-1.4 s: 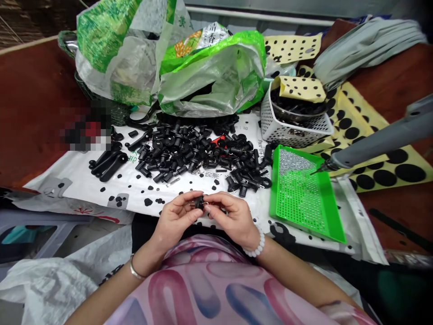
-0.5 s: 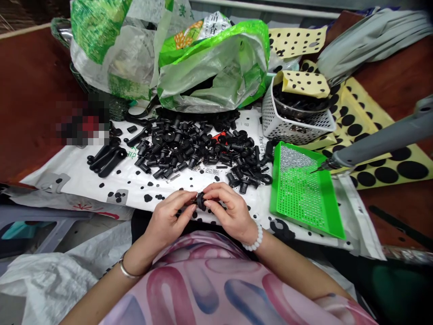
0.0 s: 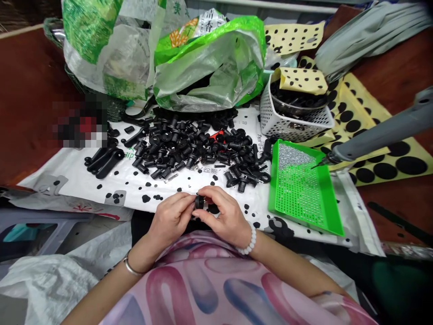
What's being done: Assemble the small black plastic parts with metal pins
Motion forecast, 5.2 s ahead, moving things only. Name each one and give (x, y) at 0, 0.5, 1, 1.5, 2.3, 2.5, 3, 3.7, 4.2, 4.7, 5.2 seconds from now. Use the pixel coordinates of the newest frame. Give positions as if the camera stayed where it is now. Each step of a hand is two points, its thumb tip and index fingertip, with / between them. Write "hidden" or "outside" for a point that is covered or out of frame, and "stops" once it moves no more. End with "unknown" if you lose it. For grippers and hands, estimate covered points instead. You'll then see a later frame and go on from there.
round black plastic part: (199, 202) (198, 207) (203, 199) (202, 200) (197, 209) (197, 209) (210, 201) (206, 197) (199, 205) (200, 199) (201, 212)
short black plastic tube: hidden hidden hidden hidden hidden hidden hidden (167, 184) (186, 202) (192, 200) (192, 212)
left hand: (191, 204)/(197, 199) (188, 204)/(198, 200) (194, 202)/(202, 199) (191, 202)/(199, 198) (190, 207)/(197, 209) (192, 207)/(198, 210) (136, 175)/(139, 166) (162, 192)/(164, 181) (179, 208)/(184, 197) (191, 201)/(193, 197) (190, 211)/(193, 210)
right hand: (197, 212)/(198, 196) (195, 215)/(193, 198) (199, 208)/(198, 188) (199, 210)/(197, 186) (201, 213)/(196, 208) (203, 212)/(198, 209) (215, 205)/(213, 200) (213, 202)/(210, 196) (207, 210)/(201, 208) (207, 200)/(202, 193) (203, 224)/(192, 199)

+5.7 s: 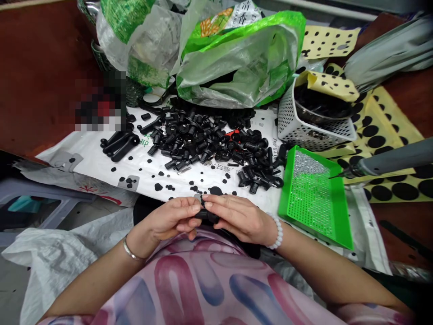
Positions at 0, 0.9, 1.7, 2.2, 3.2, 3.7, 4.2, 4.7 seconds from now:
round black plastic part: (210, 217) (218, 205) (218, 195) (221, 197) hidden hidden hidden hidden
short black plastic tube: (202, 214) (210, 205) (208, 199) (210, 199) hidden hidden hidden hidden
round black plastic part: hidden hidden hidden hidden hidden (245, 129) (202, 186) (174, 185)
left hand: (202, 206)/(203, 213) (213, 209)/(211, 207) (208, 204)/(210, 197) (209, 204)/(213, 196) (205, 170)/(205, 151) (202, 175)/(205, 162) (205, 194)/(205, 174) (178, 192)/(172, 174)
right hand: (217, 227)/(204, 208) (220, 212)/(212, 195) (218, 198)/(213, 196) (219, 203)/(213, 191) (260, 149)/(254, 144) (246, 134)/(246, 130) (212, 181)/(208, 181) (214, 163)/(212, 166)

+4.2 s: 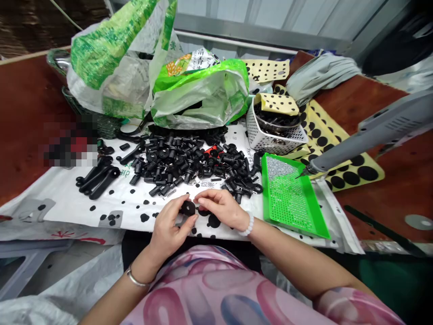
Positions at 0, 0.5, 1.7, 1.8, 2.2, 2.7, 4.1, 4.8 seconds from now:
round black plastic part: (188, 209) (161, 213) (174, 207) (177, 208) (183, 211) (190, 219) (196, 227) (198, 221)
thin metal pin: hidden hidden (200, 183) (193, 193) (191, 207) (197, 219) hidden hidden
left hand: (193, 215)/(189, 196) (165, 220)/(158, 202) (178, 215)/(171, 199) (181, 215)/(174, 198) (186, 219)/(182, 201) (194, 229)/(192, 207) (204, 235)/(200, 216) (189, 226)/(195, 221)
right hand: (197, 201)/(193, 202) (198, 182)/(196, 184) (205, 182)/(203, 182) (201, 192)/(198, 190) (198, 208)/(192, 211) (206, 225)/(201, 224) (203, 222)/(201, 226) (201, 231)/(198, 217)

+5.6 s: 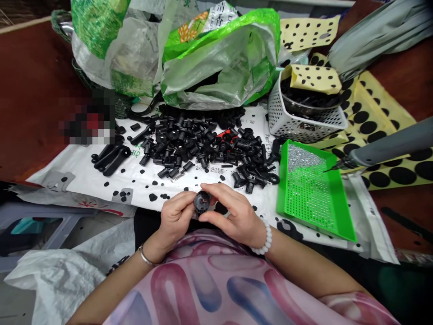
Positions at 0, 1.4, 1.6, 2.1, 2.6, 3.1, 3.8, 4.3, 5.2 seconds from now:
round black plastic part: (202, 202) (199, 209) (200, 207) (211, 197) (213, 196) (205, 206) (200, 210) (203, 210) (202, 202)
short black plastic tube: hidden hidden hidden (163, 174) (156, 172) (188, 199) (191, 208) (191, 206) (195, 204)
left hand: (195, 201)/(202, 201) (192, 206)/(203, 200) (195, 206)/(205, 200) (163, 177)/(163, 169) (158, 177)/(157, 169) (183, 203)/(189, 192) (187, 201)/(197, 201) (187, 198)/(197, 200) (191, 198)/(195, 199)
right hand: (200, 217)/(200, 188) (198, 226)/(196, 201) (206, 210)/(200, 206) (218, 200)/(214, 198) (220, 200)/(216, 198) (213, 209)/(211, 206) (211, 214)/(206, 213) (208, 220)/(201, 200) (199, 224)/(199, 192)

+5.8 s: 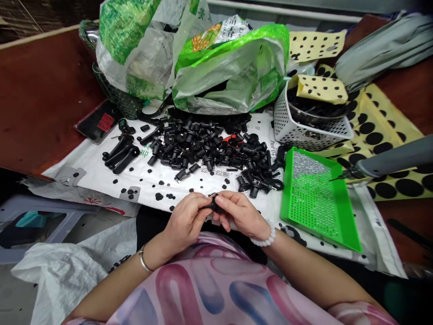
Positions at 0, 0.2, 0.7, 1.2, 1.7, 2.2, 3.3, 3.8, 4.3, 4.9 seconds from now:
thin metal pin: hidden hidden hidden hidden (182, 183) (181, 185) (191, 187) (199, 194) (224, 173) (302, 155)
left hand: (206, 211)/(212, 204) (207, 213)/(217, 205) (200, 197)/(202, 210) (193, 190)/(197, 185) (180, 189)/(186, 190) (182, 192)/(186, 194) (189, 190)/(187, 178) (196, 196)/(197, 191) (189, 170)/(193, 162) (216, 161)/(216, 157)
right hand: (215, 197)/(209, 206) (216, 196)/(213, 209) (209, 218)/(207, 198) (245, 159)/(250, 134) (206, 176)/(204, 172) (184, 184)/(188, 183) (199, 188)/(195, 192) (204, 198)/(199, 198) (222, 178)/(220, 171) (321, 154)/(321, 146)

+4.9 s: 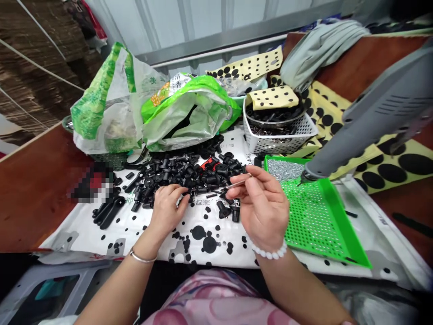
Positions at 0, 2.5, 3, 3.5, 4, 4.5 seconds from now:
thin metal pin: (237, 184) (179, 228) (181, 224) (181, 227) (182, 228) hidden
round black plastic part: (185, 194) (177, 229) (178, 228) (179, 227) (179, 227) (175, 228)
left hand: (188, 196)/(188, 190) (174, 239)/(186, 216) (174, 234)/(180, 218) (176, 234)/(179, 217) (180, 236)/(179, 216) (179, 236)/(174, 216)
right hand: (251, 180)/(250, 171) (190, 232)/(183, 231) (195, 226)/(182, 228) (191, 229)/(180, 232) (186, 231)/(179, 229) (184, 230)/(178, 231)

